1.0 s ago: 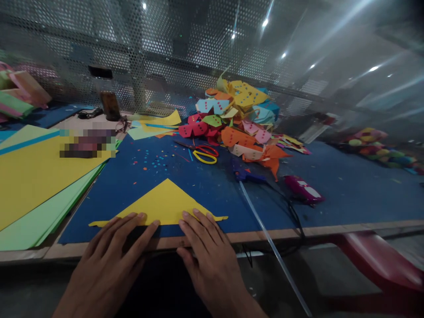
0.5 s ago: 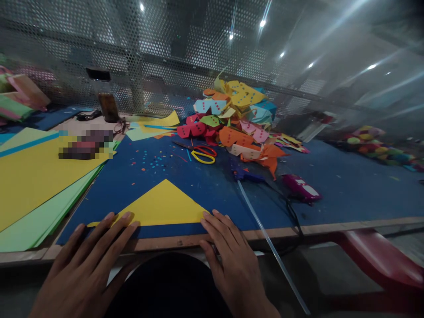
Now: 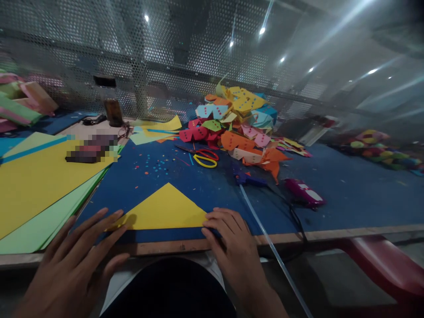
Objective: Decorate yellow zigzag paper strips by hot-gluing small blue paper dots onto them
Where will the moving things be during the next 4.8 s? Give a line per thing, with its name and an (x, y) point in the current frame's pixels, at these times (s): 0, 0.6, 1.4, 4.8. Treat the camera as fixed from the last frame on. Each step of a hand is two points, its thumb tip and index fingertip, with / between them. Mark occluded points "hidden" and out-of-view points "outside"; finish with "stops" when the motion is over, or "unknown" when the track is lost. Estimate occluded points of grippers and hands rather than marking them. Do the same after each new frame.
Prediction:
right hand: (207, 227)/(203, 227) (204, 221)/(203, 224) (196, 218)/(197, 225) (196, 226)/(191, 227)

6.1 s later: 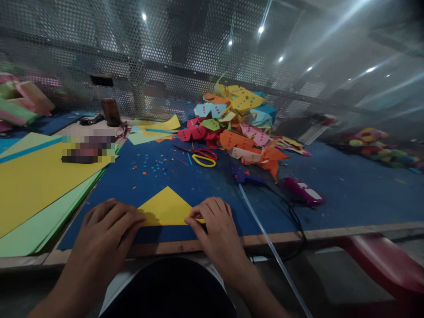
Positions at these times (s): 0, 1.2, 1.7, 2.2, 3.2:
folded yellow paper triangle: (166, 208) (166, 209) (166, 209) (168, 216) (153, 193)
left hand: (137, 222)/(143, 219) (141, 258)/(147, 223) unknown
right hand: (189, 218)/(190, 219) (193, 246)/(190, 224) (210, 243)/(206, 223) (211, 247)/(207, 239) (201, 219)/(192, 224)

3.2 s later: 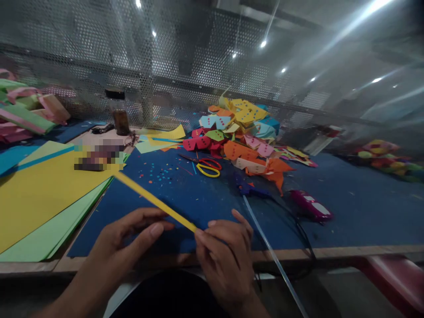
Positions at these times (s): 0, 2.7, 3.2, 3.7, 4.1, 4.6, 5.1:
folded yellow paper triangle: (159, 204) (162, 202) (155, 195) (151, 208) (148, 194) (146, 187) (146, 186)
left hand: (161, 225)/(166, 222) (153, 190)/(146, 199) (150, 188)/(146, 191) (152, 194)/(149, 199) (146, 183)/(144, 188) (144, 179)/(144, 182) (146, 179)/(144, 182)
right hand: (205, 232)/(197, 237) (262, 189)/(255, 187) (204, 150)/(199, 151) (154, 190)/(159, 192) (168, 176)/(156, 175) (161, 191)/(158, 190) (158, 188)/(175, 175)

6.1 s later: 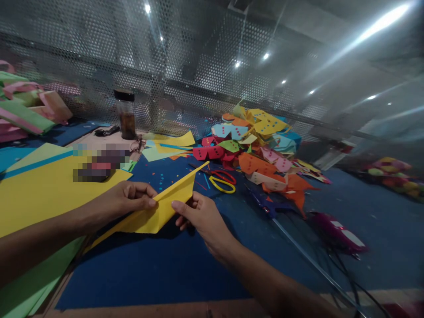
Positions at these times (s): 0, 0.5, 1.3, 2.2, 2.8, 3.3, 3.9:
right hand: (167, 201)/(174, 202) (167, 202)/(175, 202) (167, 204)/(174, 203) (152, 215)/(163, 226) (150, 218)/(162, 229) (158, 211)/(166, 231) (171, 195)/(173, 219)

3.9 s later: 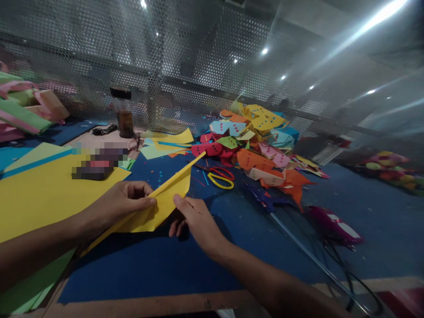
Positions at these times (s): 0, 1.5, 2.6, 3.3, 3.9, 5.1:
right hand: (169, 191)/(172, 215) (152, 213)/(158, 234) (166, 199)/(174, 224) (180, 184)/(177, 214) (164, 201)/(172, 228) (149, 218)/(158, 235)

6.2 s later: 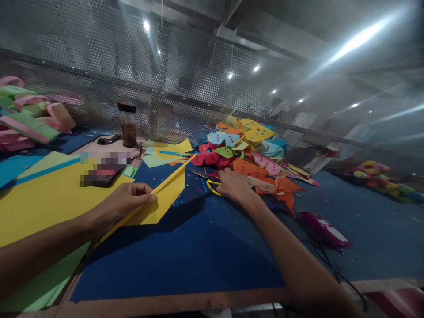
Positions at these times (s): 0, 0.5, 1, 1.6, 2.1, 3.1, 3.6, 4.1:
folded yellow paper triangle: (160, 200) (157, 194) (151, 181) (155, 189) (157, 191) stops
red and yellow handled scissors: (211, 181) (221, 204) (209, 203) (204, 213) (201, 217) stops
left hand: (161, 200)/(152, 201) (159, 197)/(150, 196) (152, 184)/(143, 183) (157, 190)/(147, 190) (158, 191)/(151, 192) (160, 195)/(150, 194) stops
right hand: (217, 185)/(219, 178) (215, 212)/(210, 208) (203, 218)/(211, 223) (200, 230)/(210, 232) (198, 233)/(207, 235) (197, 231)/(206, 236) (200, 231)/(207, 236) (199, 229)/(203, 234)

